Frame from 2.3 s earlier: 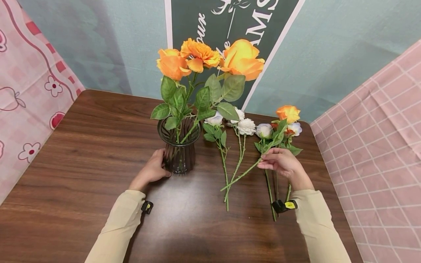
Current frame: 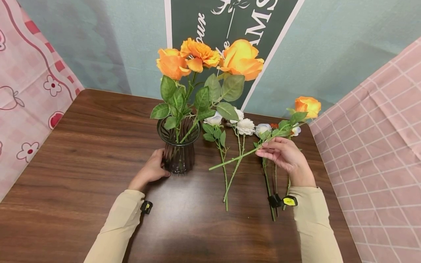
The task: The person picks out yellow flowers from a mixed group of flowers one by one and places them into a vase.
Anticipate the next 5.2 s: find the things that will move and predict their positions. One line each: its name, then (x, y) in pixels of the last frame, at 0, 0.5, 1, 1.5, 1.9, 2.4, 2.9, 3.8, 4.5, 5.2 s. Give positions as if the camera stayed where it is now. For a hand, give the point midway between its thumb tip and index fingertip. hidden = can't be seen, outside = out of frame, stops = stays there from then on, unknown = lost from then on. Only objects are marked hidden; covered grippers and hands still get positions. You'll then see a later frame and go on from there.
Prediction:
yellow-orange rose: (267, 142) (267, 135) (269, 126) (271, 117) (271, 109) (267, 105) (261, 100) (254, 94) (255, 91) (252, 97)
right hand: (272, 146) (271, 138) (273, 129) (273, 120) (268, 114) (261, 112) (255, 108) (243, 108) (237, 103) (232, 101)

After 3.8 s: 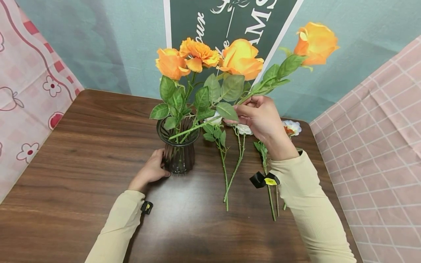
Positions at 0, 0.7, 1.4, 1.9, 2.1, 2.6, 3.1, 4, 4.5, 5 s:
yellow-orange rose: (253, 94) (254, 91) (251, 97) (244, 100) (244, 100) (237, 99) (224, 104) (221, 104) (212, 103) (210, 101)
right hand: (242, 107) (237, 103) (232, 101) (227, 103) (226, 103) (218, 114) (205, 123) (210, 118) (201, 114) (201, 111)

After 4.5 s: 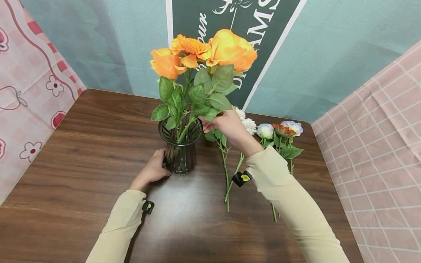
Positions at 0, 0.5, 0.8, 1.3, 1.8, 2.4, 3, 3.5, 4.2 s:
right hand: (203, 114) (203, 111) (213, 114) (237, 124) (263, 140) (283, 157) (284, 169) stops

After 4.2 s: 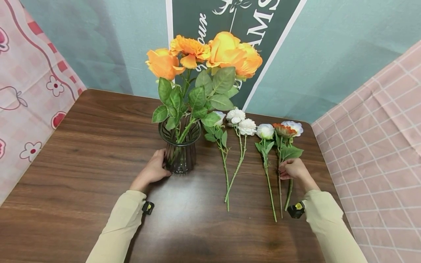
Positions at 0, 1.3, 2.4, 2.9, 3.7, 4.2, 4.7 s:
dark orange sunflower: (280, 161) (284, 153) (272, 151) (271, 151) (270, 150) (270, 147) (270, 143)
right hand: (286, 170) (289, 162) (272, 161) (270, 160) (267, 156) (267, 153) (266, 149)

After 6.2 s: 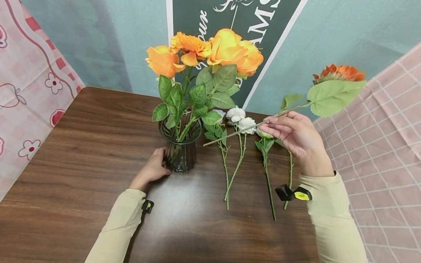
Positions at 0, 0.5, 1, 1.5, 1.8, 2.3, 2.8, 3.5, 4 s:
dark orange sunflower: (282, 114) (280, 103) (278, 100) (277, 94) (272, 91) (259, 95) (248, 96) (238, 95) hidden
right hand: (280, 119) (272, 109) (265, 108) (263, 107) (255, 104) (240, 110) (231, 111) (221, 113) unknown

